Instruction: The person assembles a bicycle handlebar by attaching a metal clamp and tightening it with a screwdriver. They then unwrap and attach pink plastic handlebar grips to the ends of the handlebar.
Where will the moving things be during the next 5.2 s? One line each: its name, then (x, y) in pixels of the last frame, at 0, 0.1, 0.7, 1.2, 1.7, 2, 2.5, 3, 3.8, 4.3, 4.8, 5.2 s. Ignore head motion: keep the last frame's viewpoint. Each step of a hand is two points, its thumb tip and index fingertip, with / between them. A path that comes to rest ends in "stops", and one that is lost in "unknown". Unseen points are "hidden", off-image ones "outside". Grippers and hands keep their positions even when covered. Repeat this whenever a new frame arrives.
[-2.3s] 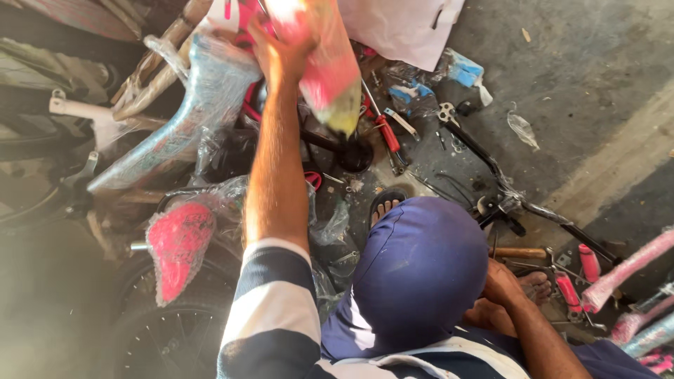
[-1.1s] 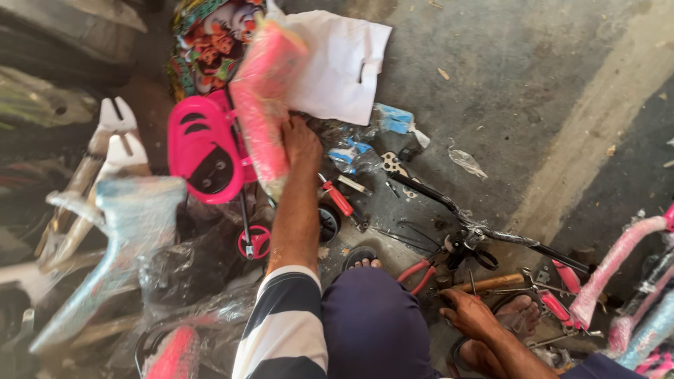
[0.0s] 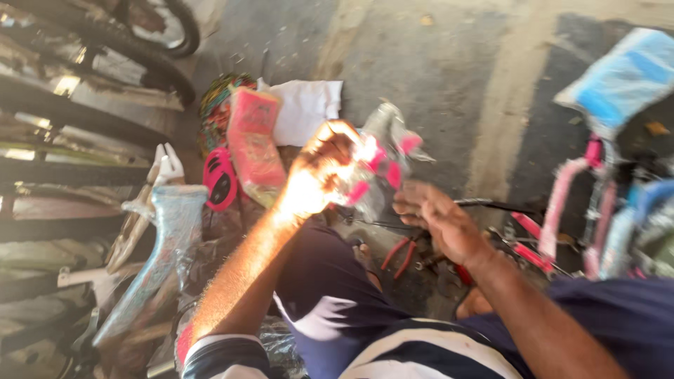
small clear plastic bag: (379, 163) (411, 191) (438, 199) (466, 216) (409, 176) (418, 188) (421, 189) (419, 199) (407, 251) (407, 251) (431, 229) (428, 223)
red-handled screwdriver: (461, 274) (461, 274) (461, 274) (461, 274) (461, 274) (460, 258) (459, 231) (473, 236) (441, 310) hidden hidden hidden
left hand: (343, 164)/(352, 145) (377, 185)/(389, 165) (419, 173)/(416, 171) (448, 230)/(452, 217) (405, 189)/(413, 181) (406, 189)/(417, 180) (408, 193)/(426, 174) (403, 202)/(428, 177) (396, 199)/(408, 189) (393, 226)/(397, 202) (434, 217)/(422, 213) (435, 226)/(431, 214)
right hand: (428, 207)/(411, 195) (445, 205)/(436, 185) (447, 230)/(447, 208) (472, 213)/(472, 194) (448, 234)/(456, 230) (453, 252)/(460, 250) (459, 194)/(453, 193) (471, 195)/(464, 199) (435, 275)/(436, 270) (425, 249)/(427, 245) (441, 221)/(446, 213) (445, 223)/(442, 217)

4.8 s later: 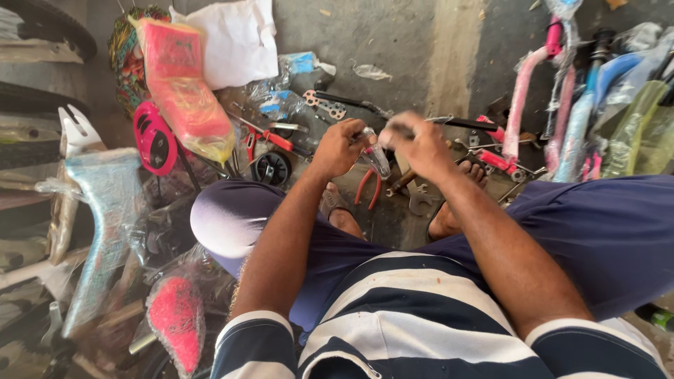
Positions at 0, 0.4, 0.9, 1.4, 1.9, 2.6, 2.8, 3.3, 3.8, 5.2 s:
small clear plastic bag: (374, 153) (367, 149) (368, 158) (370, 164) (370, 156) (374, 137) (371, 139) (396, 138) (386, 136) (383, 146)
left hand: (375, 140)/(363, 137) (374, 148)/(369, 137) (373, 147)/(373, 145) (370, 149)/(372, 145) (373, 149)/(374, 147) (375, 150)/(365, 148) (373, 152)/(363, 150) (369, 146)/(366, 142) (379, 150)/(360, 132) (347, 119)/(340, 118)
right hand: (381, 142)/(385, 132) (384, 143)/(381, 137) (374, 153)/(376, 143) (378, 154)/(382, 144) (369, 162)/(373, 151) (379, 149)/(386, 148) (379, 149)/(387, 151) (431, 134)/(431, 134) (417, 134)/(411, 131) (388, 150)/(387, 148)

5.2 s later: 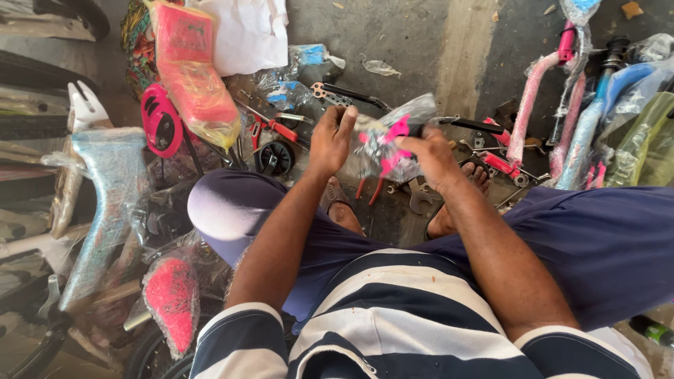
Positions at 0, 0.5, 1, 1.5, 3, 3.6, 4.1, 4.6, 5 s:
small clear plastic bag: (390, 139) (360, 132) (167, 129) (147, 216) hidden hidden hidden hidden hidden
pink and black brake lever: (398, 130) (395, 128) (442, 104) (382, 115) (401, 138) (485, 86) (514, 63) (492, 83) (536, 71)
pink and black brake lever: (392, 161) (382, 156) (418, 128) (370, 148) (407, 175) stops
black bicycle handlebar: (379, 104) (379, 104) (379, 104) (379, 104) (379, 104) (379, 104) (413, 103) (425, 90) (454, 16)
left hand: (354, 110)/(347, 109) (344, 111)/(343, 114) (132, 138)/(135, 131) (294, 151)/(266, 133) (384, 142)/(393, 120) (381, 127)/(373, 114) (376, 106)/(353, 113) (353, 83)/(361, 93) (317, 39)/(338, 67)
right hand: (394, 143)/(392, 142) (390, 141)/(388, 141) (446, 105)/(439, 108) (395, 110)/(390, 127) (407, 122)/(393, 123) (462, 112)/(488, 98) (494, 75)/(495, 63) (473, 84)/(485, 69) (514, 47)/(507, 69)

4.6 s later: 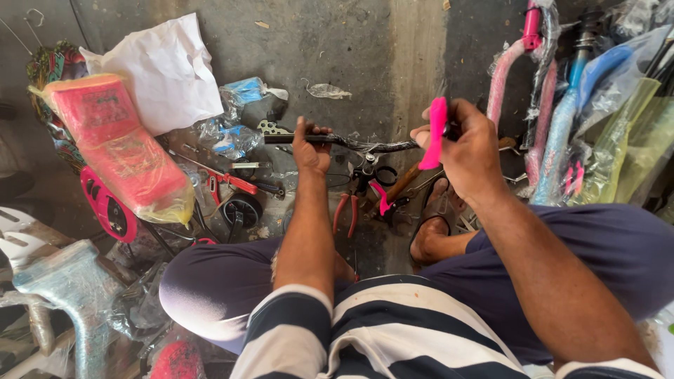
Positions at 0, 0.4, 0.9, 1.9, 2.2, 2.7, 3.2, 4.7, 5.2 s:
pink and black brake lever: (437, 132) (479, 131) (465, 131) (459, 115) (460, 123) (447, 127) (394, 157) (307, 130) (326, 109)
black bicycle handlebar: (369, 147) (345, 151) (220, 239) (245, 243) (246, 205) (306, 150) (316, 161) (326, 195) (331, 182)
left hand: (299, 118)/(310, 126) (230, 131)/(266, 146) outside/(86, 309) (68, 303)/(147, 276) (39, 275)/(111, 255) (245, 134)/(237, 135) (277, 135)/(266, 136) (323, 149)/(326, 139) (321, 138)/(316, 130)
right hand: (417, 136)/(427, 117) (450, 111)/(448, 126) (442, 124)/(399, 141) (432, 117)/(411, 122) (436, 123)/(413, 136) (423, 129)/(420, 138) (393, 179)/(392, 157) (347, 188)/(351, 166) (383, 219)/(381, 198)

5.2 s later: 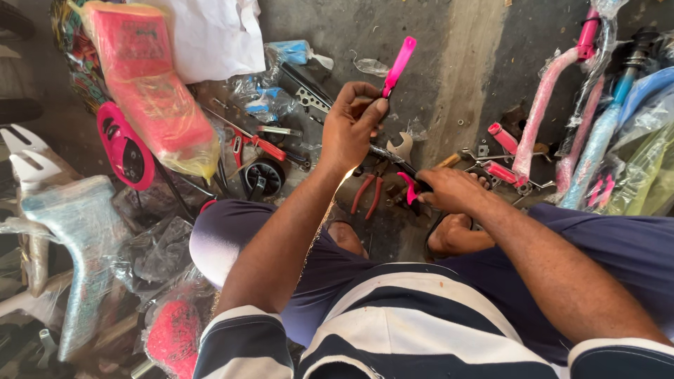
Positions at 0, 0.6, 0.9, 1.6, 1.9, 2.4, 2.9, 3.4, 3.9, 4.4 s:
pink and black brake lever: (394, 76) (367, 60) (359, 59) (353, 56) (369, 51) (364, 70) (365, 64) (372, 49) (345, 56) (305, 83)
black bicycle handlebar: (381, 154) (360, 155) stops
left hand: (384, 105)/(379, 97) (362, 98)/(356, 82) (355, 99)/(349, 82) (352, 92)/(345, 77) (362, 86)/(358, 69) (358, 88)/(353, 66) (346, 86)/(338, 82) (350, 89)/(338, 91) (329, 101)/(319, 104) (293, 135)/(285, 136)
right hand: (421, 199)/(420, 179) (439, 254)/(436, 243) (439, 240)/(437, 231) (429, 240)/(431, 236) (430, 242)/(434, 240) (430, 251)/(436, 246) (409, 224)/(411, 211) (501, 134)/(513, 123) (511, 124)/(524, 120) (482, 201)/(483, 197)

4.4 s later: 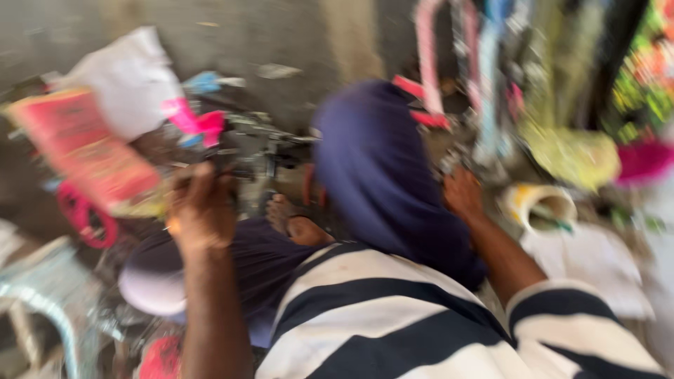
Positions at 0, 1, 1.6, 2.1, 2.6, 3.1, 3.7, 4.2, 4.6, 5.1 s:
pink and black brake lever: (200, 126) (206, 152) (233, 149) (240, 148) (253, 154) (271, 154) (272, 146) (278, 146) (285, 144) (294, 137)
orange-handled scissors: hidden hidden hidden (341, 202) (342, 203) (335, 203) (309, 192) (303, 194) (300, 187) (319, 186)
left hand: (204, 171)/(197, 173) (225, 180)/(226, 156) (246, 174)/(252, 156) (253, 174)/(263, 165) (260, 178)/(271, 167) (272, 179)/(278, 168) (272, 174)/(282, 164) (277, 174)/(290, 168) (284, 171)/(283, 171) (289, 178)/(274, 174)
right hand: (442, 182)/(443, 179) (456, 176)/(465, 163) (415, 155)/(416, 149) (352, 221)/(341, 208) (350, 197)/(339, 212) (337, 189)/(333, 214) (325, 197)/(334, 195) (338, 204)/(314, 187) (325, 191)/(313, 176) (330, 197)/(325, 184)

